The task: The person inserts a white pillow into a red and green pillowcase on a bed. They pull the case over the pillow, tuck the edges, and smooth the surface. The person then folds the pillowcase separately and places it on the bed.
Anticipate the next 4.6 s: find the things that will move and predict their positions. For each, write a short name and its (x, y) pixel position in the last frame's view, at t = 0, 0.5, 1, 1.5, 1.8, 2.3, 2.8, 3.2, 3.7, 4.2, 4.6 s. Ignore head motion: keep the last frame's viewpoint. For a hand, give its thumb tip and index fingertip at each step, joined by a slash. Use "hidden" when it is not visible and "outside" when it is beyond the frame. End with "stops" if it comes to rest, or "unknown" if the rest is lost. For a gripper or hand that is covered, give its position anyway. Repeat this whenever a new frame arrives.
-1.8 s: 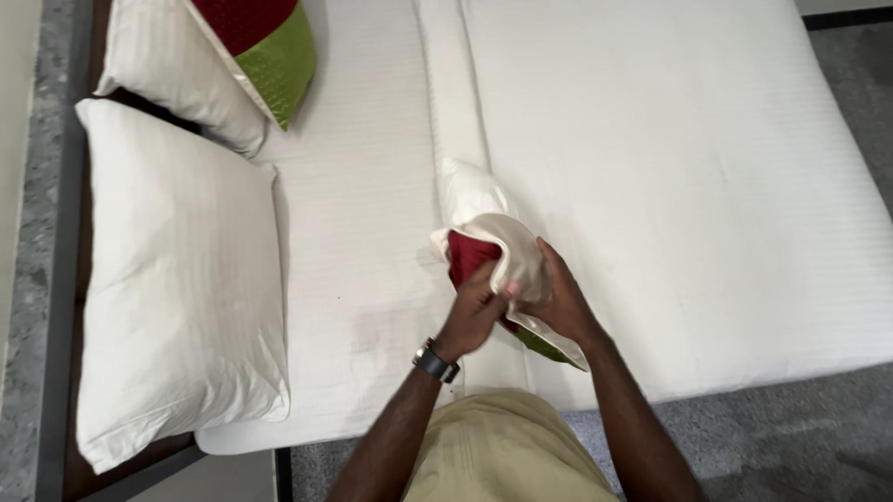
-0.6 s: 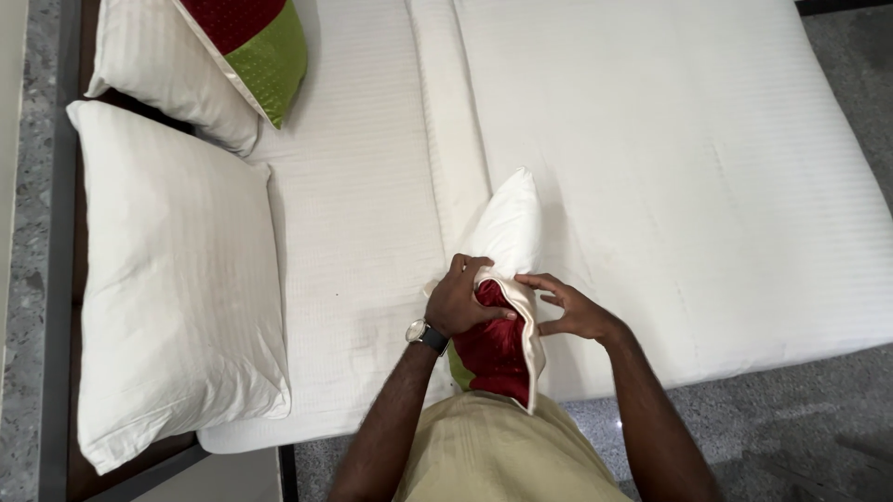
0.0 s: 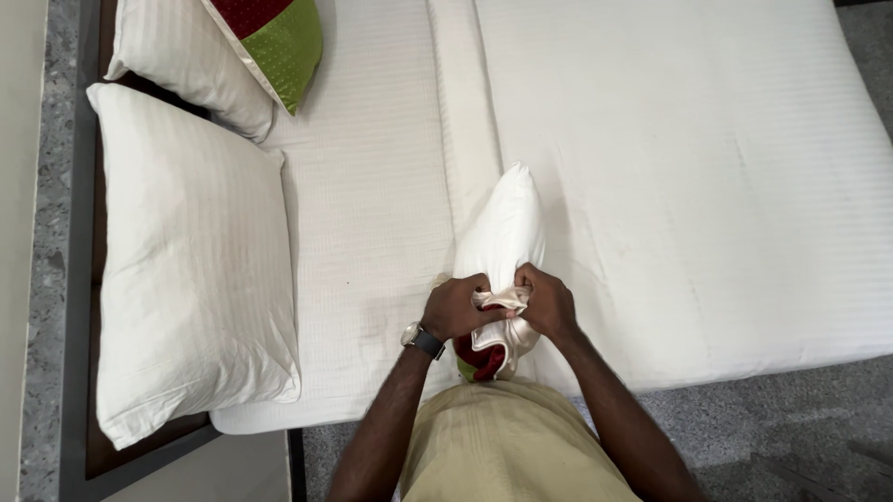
small white cushion: (502, 244) (483, 236) (456, 234) (465, 239) (470, 241) (463, 238) (458, 246) (447, 266) (442, 248) (424, 217) (411, 211)
red and green pillowcase: (495, 332) (480, 315) (456, 308) (471, 316) (474, 314) (472, 298) (455, 299) (477, 335) (474, 303) (472, 267) (453, 266)
left hand: (512, 317)/(487, 297) (473, 288)/(461, 277) (431, 274)/(414, 281) (436, 293)/(428, 278) (458, 284)/(444, 287) (413, 268)/(394, 261) (409, 294)/(405, 300) (407, 333)/(393, 326) (476, 338)/(423, 291) (486, 306)/(430, 252) (444, 330)/(409, 269)
right hand: (499, 311)/(519, 287) (516, 309)/(508, 269) (472, 306)/(484, 290) (458, 307)/(460, 258) (472, 290)/(472, 279) (485, 319)/(501, 252) (499, 281)/(497, 269) (513, 282)/(512, 251) (508, 297)/(509, 286) (495, 282)/(499, 280) (465, 300)/(465, 282)

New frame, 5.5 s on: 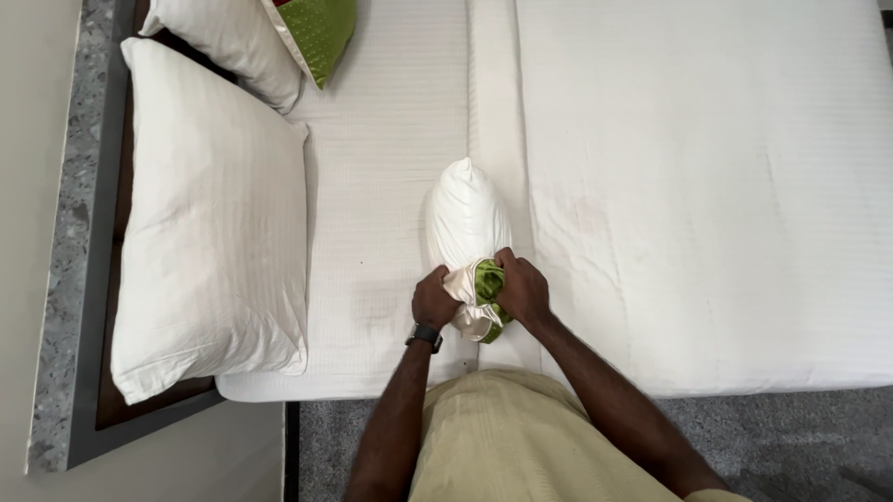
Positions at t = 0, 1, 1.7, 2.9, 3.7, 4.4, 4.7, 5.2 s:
small white cushion: (467, 227) (485, 213) (487, 207) (435, 228) (377, 239) stops
red and green pillowcase: (479, 296) (504, 297) (501, 299) (484, 320) (491, 301) (460, 307) (467, 287) (472, 287)
left hand: (472, 289)/(454, 280) (477, 290)/(468, 285) (489, 280)/(475, 292) (421, 285)/(412, 271) (498, 307)/(498, 297) (422, 283)/(439, 279) (399, 304)/(408, 270) (414, 309)/(424, 315)
right hand: (500, 282)/(502, 264) (522, 299)/(508, 266) (516, 290)/(512, 281) (498, 307)/(505, 298) (504, 278)/(500, 272) (510, 316)/(500, 299) (560, 264)/(555, 250) (587, 306)/(583, 304)

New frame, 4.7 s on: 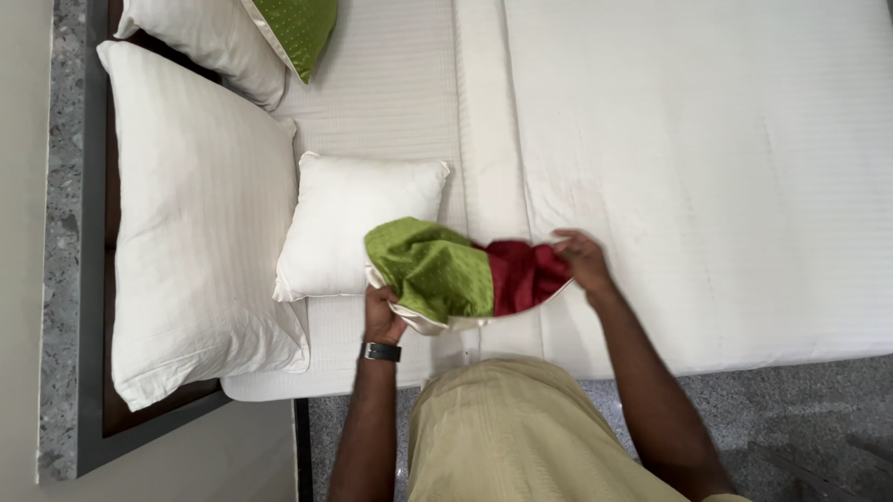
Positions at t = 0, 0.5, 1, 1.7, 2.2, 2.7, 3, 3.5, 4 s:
red and green pillowcase: (465, 275) (471, 274) (470, 287) (462, 277) (448, 270) (485, 305) (480, 298) (491, 303) (511, 280)
left hand: (396, 294)/(404, 260) (414, 298)/(424, 304) (429, 314)/(423, 314) (458, 305)/(438, 291) (470, 265)/(480, 255) (489, 276)/(499, 270) (484, 270)/(495, 264) (489, 273)/(500, 265) (496, 280)/(505, 264)
right hand: (558, 248)/(553, 234) (588, 289)/(584, 287) (555, 290)/(569, 281) (513, 284)/(518, 264) (537, 264)/(534, 236) (509, 280)/(504, 268) (510, 283)/(500, 268) (525, 279)/(516, 263) (569, 250)/(566, 244)

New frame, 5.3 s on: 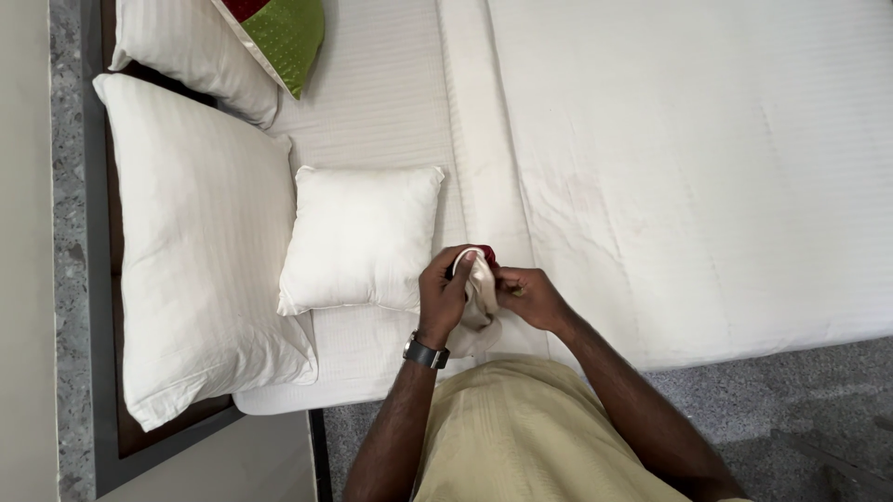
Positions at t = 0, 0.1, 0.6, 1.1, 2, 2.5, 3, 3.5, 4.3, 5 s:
red and green pillowcase: (477, 290) (476, 288) (478, 283) (491, 295) (511, 284) (568, 222) (559, 234) (564, 233) (567, 264) (561, 259)
left hand: (470, 256)/(479, 249) (463, 253)/(478, 248) (455, 255)/(474, 250) (488, 271)/(482, 259) (418, 249)/(420, 272) (489, 219)/(453, 205) (498, 305)/(472, 295) (499, 309)/(495, 319) (484, 277)/(493, 286) (491, 273)/(482, 270)
right hand: (494, 294)/(486, 286) (484, 308)/(481, 278) (501, 279)/(501, 257) (533, 249)/(527, 249) (607, 264)/(605, 263) (651, 188)/(668, 173) (632, 309)/(647, 307) (644, 290)/(643, 298) (668, 288)/(663, 286) (632, 293)/(631, 301)

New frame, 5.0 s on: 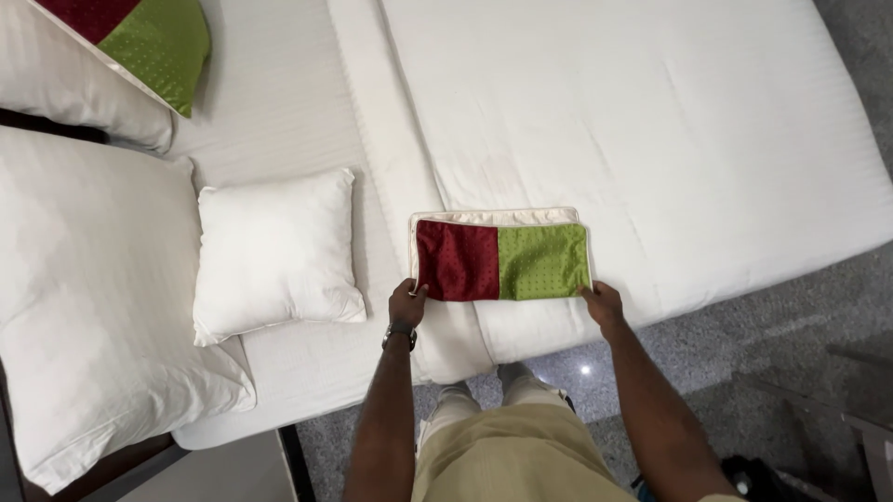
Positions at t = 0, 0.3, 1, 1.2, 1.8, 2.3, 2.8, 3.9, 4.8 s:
red and green pillowcase: (500, 257) (498, 288) (485, 310) (484, 310) (484, 306) (487, 197) (505, 273) (497, 286) (494, 261)
left hand: (426, 283)/(417, 281) (417, 321)/(410, 319) (408, 305)/(401, 304) (413, 313)/(398, 306) (407, 300)/(399, 304) (462, 232)/(455, 216) (486, 336)/(489, 317) (466, 358)/(472, 349) (460, 292)/(448, 278)
right hand: (577, 282)/(578, 289) (579, 311)/(583, 325) (564, 281)/(569, 278) (556, 282)/(564, 282) (562, 286)/(568, 290) (547, 219)/(574, 188) (538, 332)/(540, 314) (536, 347)/(541, 336) (528, 294)/(534, 305)

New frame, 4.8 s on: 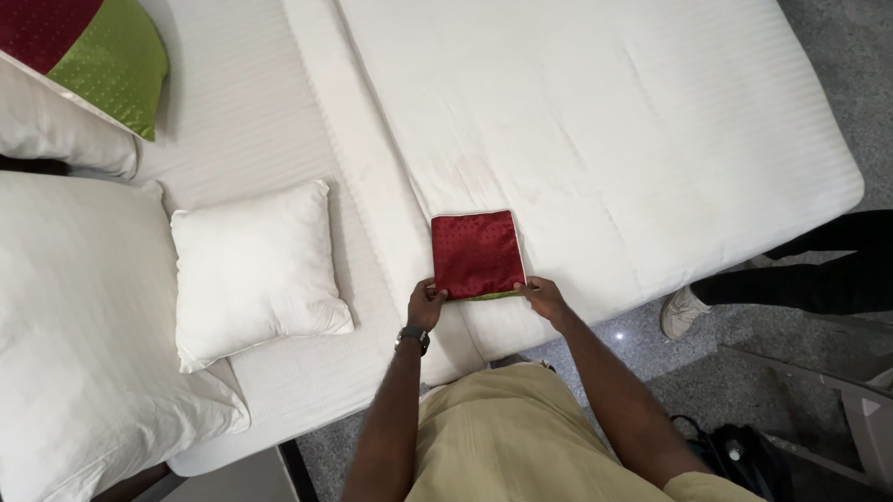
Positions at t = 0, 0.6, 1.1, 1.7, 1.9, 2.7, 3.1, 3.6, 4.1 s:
red and green pillowcase: (477, 255) (479, 277) (475, 290) (445, 218) (453, 222) (448, 261) (446, 243) (453, 261) (426, 238)
left hand: (446, 289)/(434, 277) (438, 294)/(436, 297) (444, 292)/(436, 305) (440, 229)/(448, 234) (451, 253)/(459, 257) (370, 258)/(405, 236) (400, 241)/(405, 225) (427, 269)/(427, 251) (335, 231)/(374, 218)
right hand: (514, 285)/(521, 294) (515, 305)/(515, 311) (511, 316)/(521, 289) (490, 230)/(501, 205) (468, 234)/(495, 172) (494, 200)/(483, 191) (480, 216)/(510, 169) (460, 230)/(467, 222) (464, 237)/(452, 213)

